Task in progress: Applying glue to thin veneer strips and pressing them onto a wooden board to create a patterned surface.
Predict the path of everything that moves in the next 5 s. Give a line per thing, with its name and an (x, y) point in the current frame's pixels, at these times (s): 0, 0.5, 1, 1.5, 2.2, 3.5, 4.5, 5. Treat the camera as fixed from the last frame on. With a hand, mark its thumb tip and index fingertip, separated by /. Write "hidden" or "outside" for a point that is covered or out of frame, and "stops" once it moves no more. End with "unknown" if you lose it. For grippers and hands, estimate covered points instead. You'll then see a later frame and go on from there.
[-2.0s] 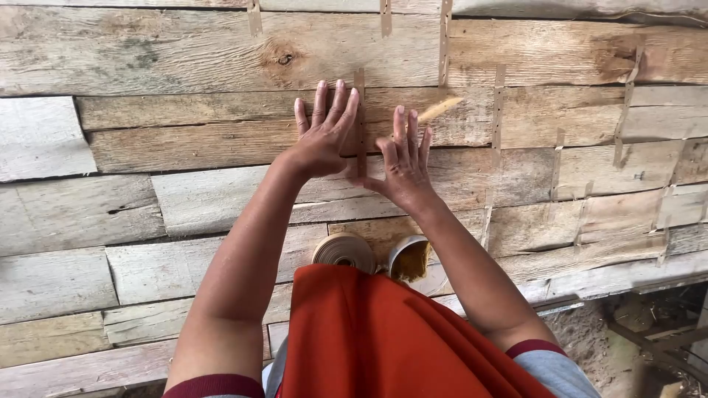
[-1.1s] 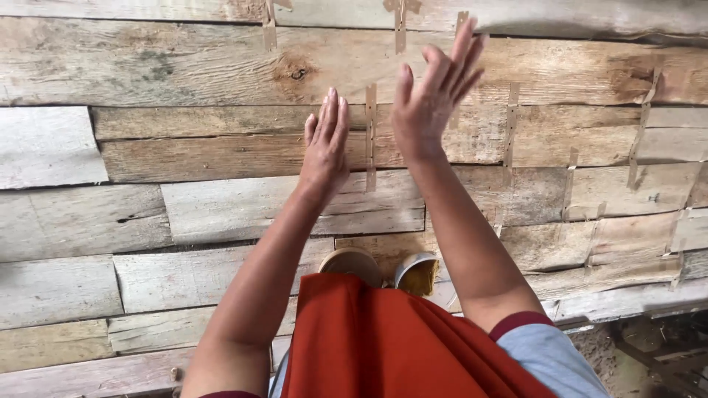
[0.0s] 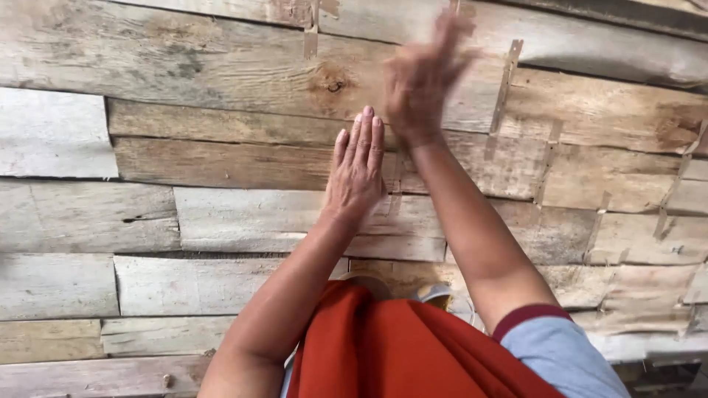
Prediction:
short perforated brown tape strip: hidden hidden (465, 126) (483, 260) (437, 338) outside outside (419, 350)
left hand: (370, 166)/(376, 119) (368, 165)/(377, 118) (382, 162)/(380, 121) (421, 227)/(441, 172) (408, 368)/(407, 371) outside outside (389, 364)/(419, 350)
right hand: (398, 57)/(395, 55) (409, 41)/(427, 25) (384, 124)/(394, 118) (533, 265)/(511, 239) (477, 315)/(472, 304) (438, 371)/(418, 349) outside (424, 354)/(426, 359)

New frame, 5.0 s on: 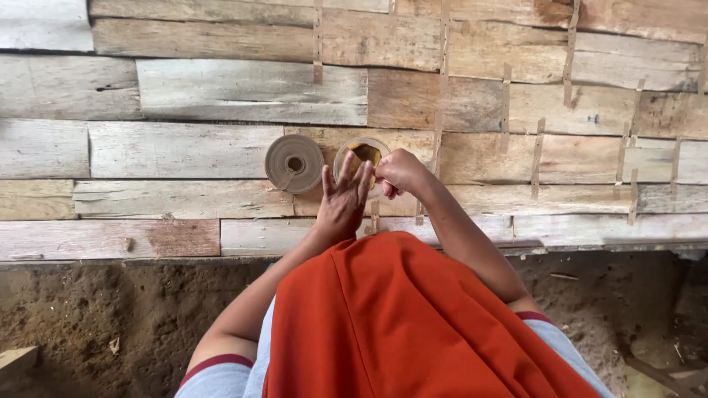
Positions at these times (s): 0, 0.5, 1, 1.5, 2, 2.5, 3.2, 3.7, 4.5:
plastic cup with yellow glue sponge: (363, 164) (363, 164) (404, 168) (408, 158) (421, 140) stops
short perforated brown tape strip: (373, 175) (404, 136) (427, 96) (416, 88) (399, 66) (376, 75) (374, 85) (375, 89) (373, 98)
left hand: (351, 204)/(368, 163) (353, 197)/(373, 168) (357, 165)/(377, 149) (358, 131)/(365, 112) (359, 100)/(355, 65) (353, 68)/(371, 47) (355, 77)/(378, 59) (362, 72)/(376, 59) (379, 85)/(376, 62)
right hand: (377, 177)/(381, 185) (418, 145)/(414, 159) (403, 134)/(415, 122) (406, 131)/(409, 116) (388, 99)/(395, 93) (376, 86)/(373, 93) (375, 94)/(373, 100) (373, 109)/(367, 115) (371, 117)/(365, 121)

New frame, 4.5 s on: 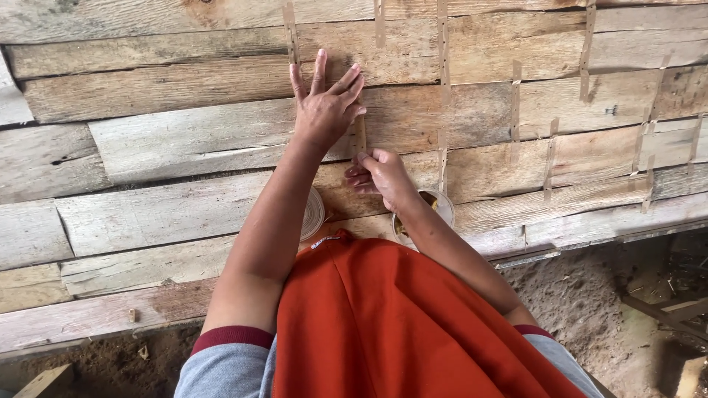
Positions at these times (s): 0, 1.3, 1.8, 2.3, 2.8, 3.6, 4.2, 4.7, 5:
left hand: (367, 107)/(361, 75) (369, 136)/(361, 78) (369, 130)/(361, 70) (367, 129)/(353, 57) (371, 138)/(351, 68) (360, 138)/(366, 80) (376, 142)/(355, 73) stops
right hand: (360, 156)/(355, 161) (361, 163)/(367, 181) (373, 116)/(390, 108) (365, 89)/(398, 43) (362, 104)/(394, 39) (357, 159)/(378, 91) (375, 124)/(396, 81) (369, 108)/(391, 48) (362, 100)/(389, 51)

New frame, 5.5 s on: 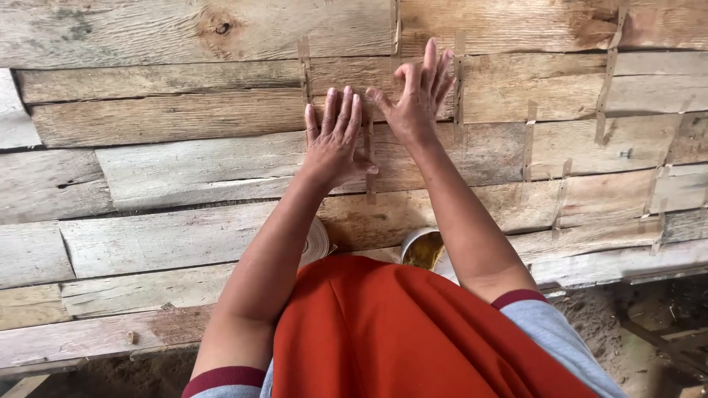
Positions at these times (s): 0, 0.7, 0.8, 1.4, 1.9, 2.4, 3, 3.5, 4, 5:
left hand: (378, 172)/(355, 96) (378, 167)/(331, 96) (382, 168)/(327, 95) (369, 164)/(341, 88) (373, 126)/(344, 83) (371, 131)/(342, 82) (368, 142)/(330, 85) (348, 149)/(337, 96) (357, 140)/(336, 92) (334, 147)/(335, 76)
right hand: (370, 86)/(402, 73) (336, 35)/outside (340, 13)/outside (364, 125)/(392, 58) (361, 147)/(385, 80) (360, 184)/(375, 109) (388, 103)/(393, 73) (350, 64)/(356, 27) (371, 26)/outside (371, 64)/(366, 27)

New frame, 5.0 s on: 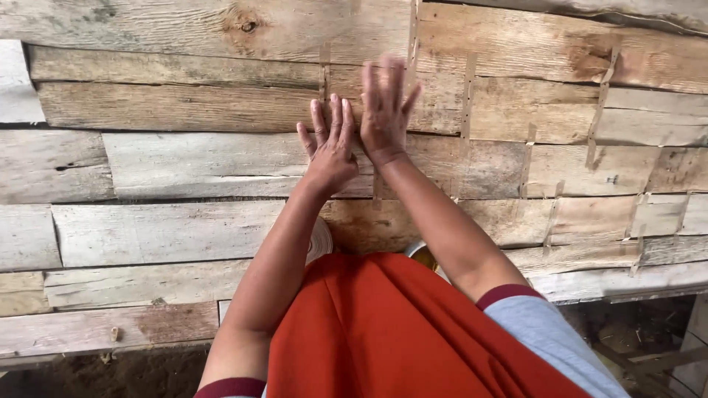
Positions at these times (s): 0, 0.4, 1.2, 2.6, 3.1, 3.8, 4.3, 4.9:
roll of brown paper tape: (313, 241) (313, 241) (313, 241) (340, 307) (340, 337) (274, 268) (314, 284) (254, 301)
long perforated brown tape strip: hidden hidden hidden hidden hidden (437, 260) (419, 324) (511, 305)
left hand: (338, 163)/(342, 99) (345, 159)/(339, 103) (298, 204)/(297, 178) (315, 292)/(325, 292) (313, 338)/(327, 330) (236, 303)/(254, 262) (273, 321)/(291, 271) (216, 352)/(235, 292)
right hand: (374, 92)/(371, 60) (351, 124)/(362, 94) (333, 216)/(332, 196) (381, 295)/(368, 282) (394, 287)/(392, 283) (522, 229)/(557, 214) (402, 279)/(399, 278) (584, 242)/(618, 233)

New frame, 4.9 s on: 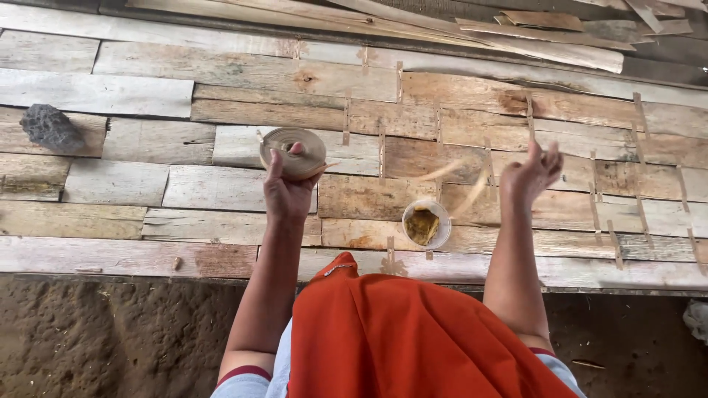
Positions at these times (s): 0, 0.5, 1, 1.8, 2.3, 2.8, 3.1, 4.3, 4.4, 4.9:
roll of brown paper tape: (292, 153) (323, 145) (296, 144) (329, 155) (327, 155) (333, 164) (305, 164) (311, 146) stops
long perforated brown tape strip: (459, 177) (456, 162) (448, 159) (442, 155) (435, 153) (437, 154) (436, 155) (423, 150) (428, 149) (437, 160)
left hand: (270, 152)/(283, 147) (302, 141)/(310, 134) (278, 142)/(283, 137) (323, 153)/(320, 144) (326, 156)/(322, 148) (317, 161)/(321, 158) (292, 160)/(290, 158) (372, 177)/(374, 188) (366, 179)/(368, 189) (371, 185)/(370, 197)
right hand: (517, 167)/(526, 144) (383, 166)/(386, 164) (473, 163)/(476, 146) (355, 190)/(357, 186) (346, 191)/(353, 189) (349, 190)/(354, 195) (388, 154)/(386, 164) (420, 169)/(434, 149) (442, 150)/(449, 139) (493, 163)/(496, 138)

